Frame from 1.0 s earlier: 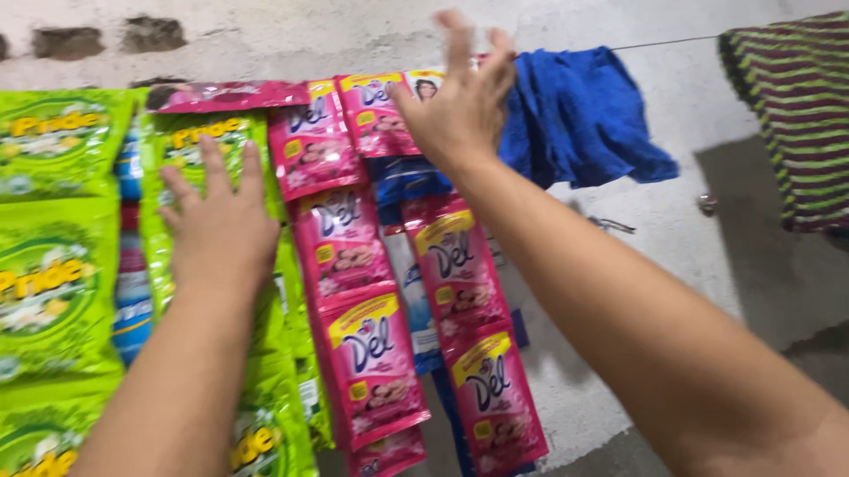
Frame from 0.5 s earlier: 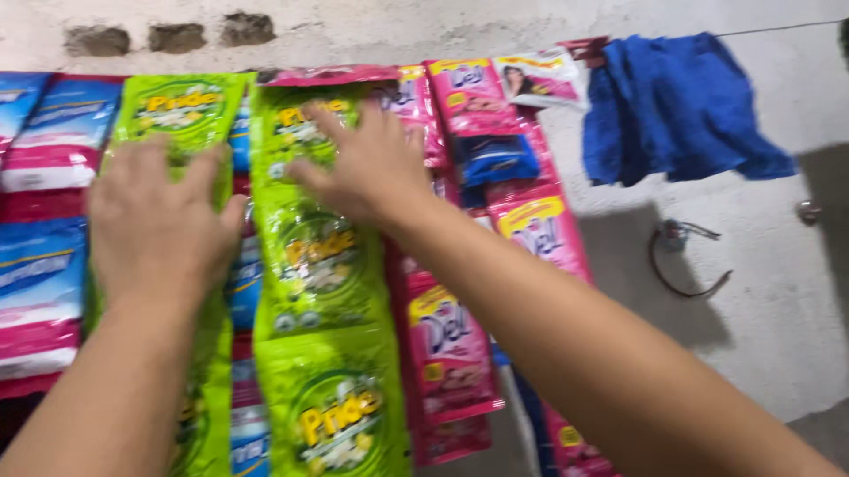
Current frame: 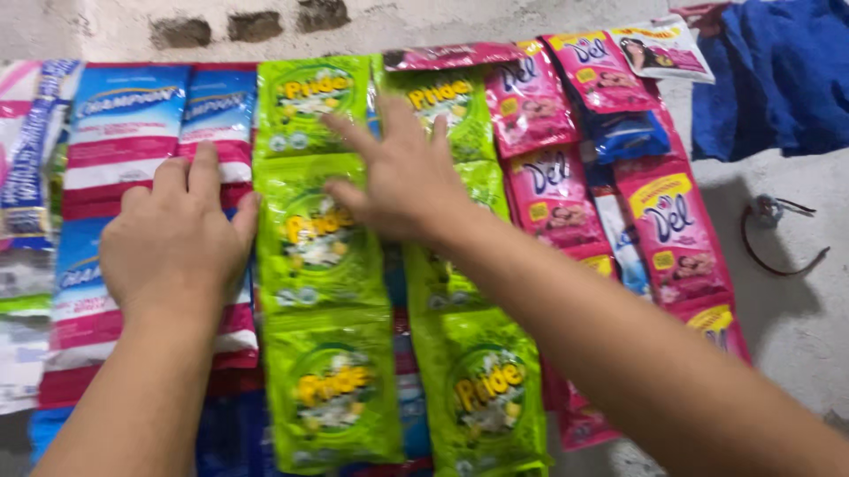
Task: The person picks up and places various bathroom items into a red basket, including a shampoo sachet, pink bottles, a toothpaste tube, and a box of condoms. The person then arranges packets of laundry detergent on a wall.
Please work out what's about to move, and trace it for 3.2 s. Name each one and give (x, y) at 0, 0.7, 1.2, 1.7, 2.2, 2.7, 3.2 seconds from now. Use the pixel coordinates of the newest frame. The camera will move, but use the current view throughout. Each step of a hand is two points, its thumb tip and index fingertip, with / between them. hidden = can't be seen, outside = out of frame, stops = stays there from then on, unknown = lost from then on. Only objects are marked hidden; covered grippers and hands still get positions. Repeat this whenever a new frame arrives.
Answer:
blue and pink Champion sachet strip: (149, 225) (177, 249) (146, 299) (149, 320) (166, 313) (189, 317) (218, 281)
left hand: (259, 204)/(205, 147) (149, 239)/(103, 178) (86, 276)/(53, 209) (71, 370)/(27, 302) (163, 461)/(128, 418) outside outside
right hand: (332, 192)/(329, 115) (238, 230)/(237, 156) (188, 268)/(164, 195) (92, 400)/(90, 324) outside/(147, 430) outside outside

